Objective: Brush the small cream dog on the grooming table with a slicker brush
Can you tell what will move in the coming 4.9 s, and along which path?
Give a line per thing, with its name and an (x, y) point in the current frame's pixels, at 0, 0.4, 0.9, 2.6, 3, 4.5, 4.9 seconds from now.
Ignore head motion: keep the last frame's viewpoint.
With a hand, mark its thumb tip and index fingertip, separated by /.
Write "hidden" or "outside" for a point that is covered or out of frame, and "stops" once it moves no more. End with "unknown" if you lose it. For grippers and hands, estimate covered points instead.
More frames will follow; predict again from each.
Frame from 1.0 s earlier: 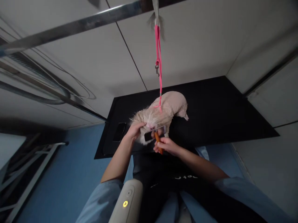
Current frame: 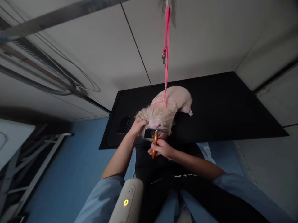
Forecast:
slicker brush with orange handle: (156, 139) (152, 155) (153, 147) (156, 156) (154, 158) (156, 150) (150, 158)
left hand: (150, 123)/(150, 117) (150, 125)/(149, 118) (150, 126)/(150, 119) (148, 119)/(149, 117) (145, 117)/(146, 118) (145, 115)/(145, 115) (148, 118)/(149, 120)
right hand: (147, 154)/(152, 155) (144, 166)/(150, 167) (144, 156)/(149, 158) (152, 155)/(155, 157) (152, 158)/(155, 159) (152, 145)/(155, 152) (146, 157)/(148, 162)

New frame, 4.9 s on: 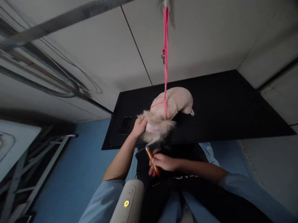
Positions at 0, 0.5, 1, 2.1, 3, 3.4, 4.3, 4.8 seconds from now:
slicker brush with orange handle: (151, 156) (156, 148) (152, 159) (158, 138) (153, 146) (161, 145) (166, 125) (166, 142)
right hand: (147, 156)/(150, 160) (150, 155)/(153, 159) (149, 159)/(151, 163) (152, 150)/(155, 153) (158, 150)/(158, 155) (165, 150)/(167, 154) (169, 135)/(168, 138) (168, 140)/(170, 145)

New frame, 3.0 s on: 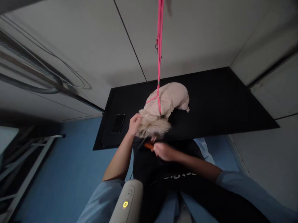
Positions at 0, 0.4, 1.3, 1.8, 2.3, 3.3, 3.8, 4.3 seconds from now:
slicker brush with orange handle: (149, 146) (157, 143) (161, 124) (162, 140) (156, 141) (152, 131) (158, 125) (147, 120)
small cream dog: (162, 104) (163, 104) (163, 103) (163, 106) (162, 103) (158, 102) (158, 101) (155, 96)
left hand: (141, 117)/(140, 120) (146, 115)/(142, 116) (144, 113)/(140, 116) (144, 111)/(140, 115) (152, 127)/(147, 121) (144, 123)/(142, 121) (142, 117)/(142, 118) (142, 107)/(142, 109)
right hand: (155, 149)/(154, 154) (161, 149)/(163, 153) (165, 133)/(164, 137) (164, 138)/(166, 143) (159, 145)/(159, 150) (155, 132)/(158, 136) (159, 128)/(161, 132) (153, 126)/(153, 131)

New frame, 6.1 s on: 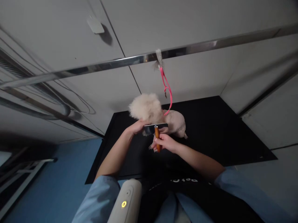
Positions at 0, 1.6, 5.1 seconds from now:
slicker brush with orange handle: (157, 134) (161, 143) (166, 115)
right hand: (151, 145)/(155, 147) (156, 149)/(159, 150) (166, 117)/(167, 119)

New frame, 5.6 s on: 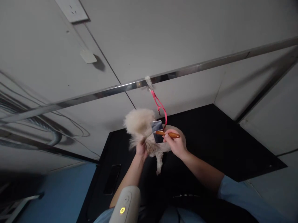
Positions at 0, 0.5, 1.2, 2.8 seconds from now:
slicker brush with orange handle: (162, 133) (156, 141) (156, 142) (159, 138)
right hand: (160, 135)/(162, 137) (161, 138)/(162, 140) (162, 141)/(163, 143) (166, 135)/(168, 136)

